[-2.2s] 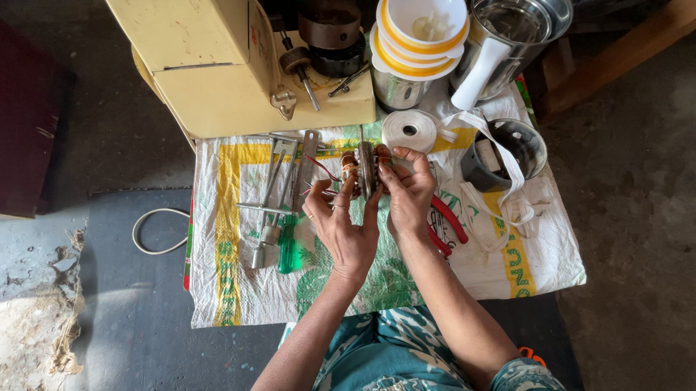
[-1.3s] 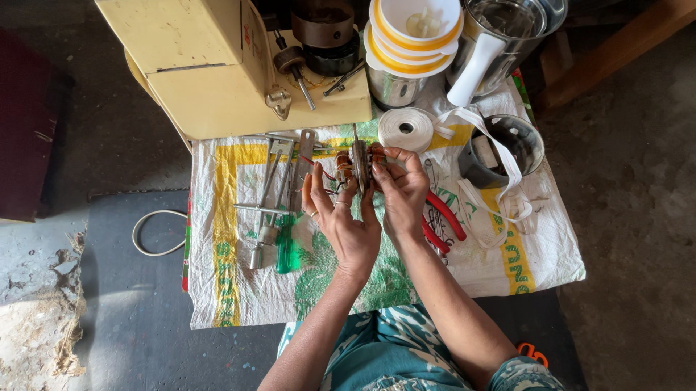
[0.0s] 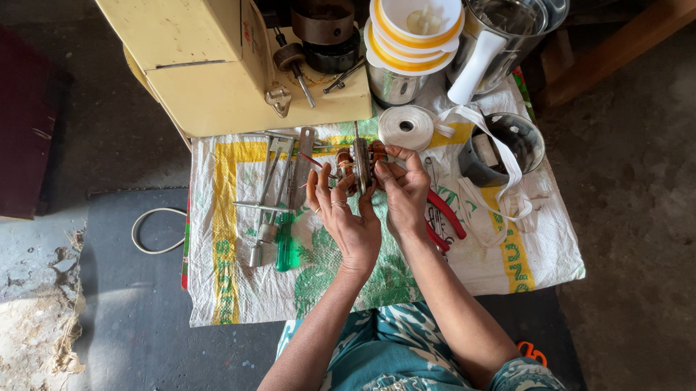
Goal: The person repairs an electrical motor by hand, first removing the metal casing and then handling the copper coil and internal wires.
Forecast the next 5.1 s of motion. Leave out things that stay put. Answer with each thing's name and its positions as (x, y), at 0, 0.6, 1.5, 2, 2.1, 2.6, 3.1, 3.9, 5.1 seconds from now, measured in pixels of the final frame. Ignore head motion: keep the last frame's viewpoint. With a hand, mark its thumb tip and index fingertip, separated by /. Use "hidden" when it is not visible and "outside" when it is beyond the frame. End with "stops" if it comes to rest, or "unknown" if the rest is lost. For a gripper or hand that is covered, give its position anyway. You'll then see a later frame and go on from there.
motor stator with copper coils and wires: (361, 165) (369, 175) (360, 177) (357, 175) (357, 176) (355, 175) (356, 174) (358, 171) (357, 180)
left hand: (364, 190)/(350, 179) (345, 178)/(326, 155) (360, 181)/(353, 149) (360, 174)/(354, 147) (359, 173)/(353, 148) (360, 173)/(354, 147) (360, 170)/(354, 145) (363, 164)/(357, 143) (358, 187)/(349, 157)
right hand: (377, 164)/(385, 150) (389, 164)/(396, 150) (384, 190)/(390, 161) (377, 184)/(379, 168) (376, 183)/(379, 168) (377, 183)/(377, 171) (377, 181)/(379, 169) (375, 177)/(385, 165) (367, 194)/(381, 177)

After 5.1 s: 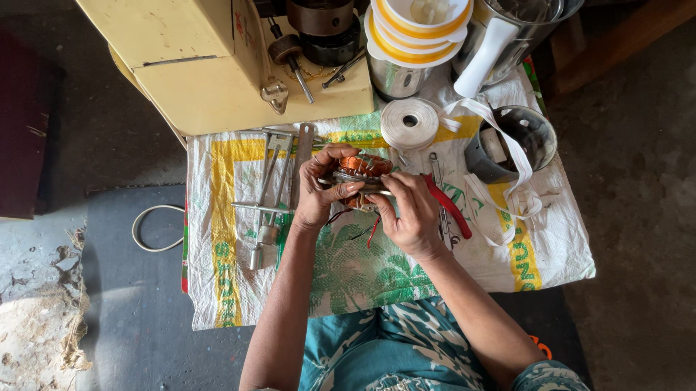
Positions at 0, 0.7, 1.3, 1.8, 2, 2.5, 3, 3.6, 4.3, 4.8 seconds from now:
left hand: (361, 188)/(351, 155) (362, 184)/(354, 151) (365, 182)/(355, 150) (362, 179)/(355, 150) (335, 159)/(353, 148) (319, 137)/(339, 147) (332, 149)/(342, 151) (336, 142)/(342, 150) (341, 136)/(344, 150) (342, 142)/(344, 148)
right hand: (371, 195)/(386, 178) (374, 189)/(387, 183) (376, 187)/(389, 184) (379, 187)/(391, 185) (378, 185)/(392, 178) (376, 188)/(367, 159) (379, 188)/(374, 162) (372, 179)/(375, 160) (373, 172)/(378, 157) (375, 177)/(380, 151)

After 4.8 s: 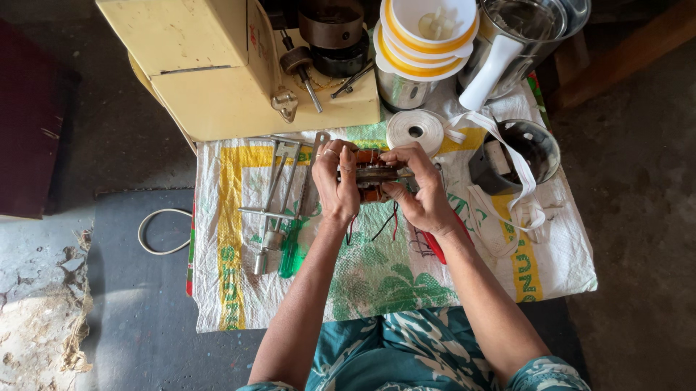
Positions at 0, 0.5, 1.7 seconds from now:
left hand: (349, 149)/(351, 155) (368, 147)/(360, 155) (349, 160)/(368, 148)
right hand: (380, 183)/(386, 159) (376, 199)/(379, 166) (384, 198)/(392, 181)

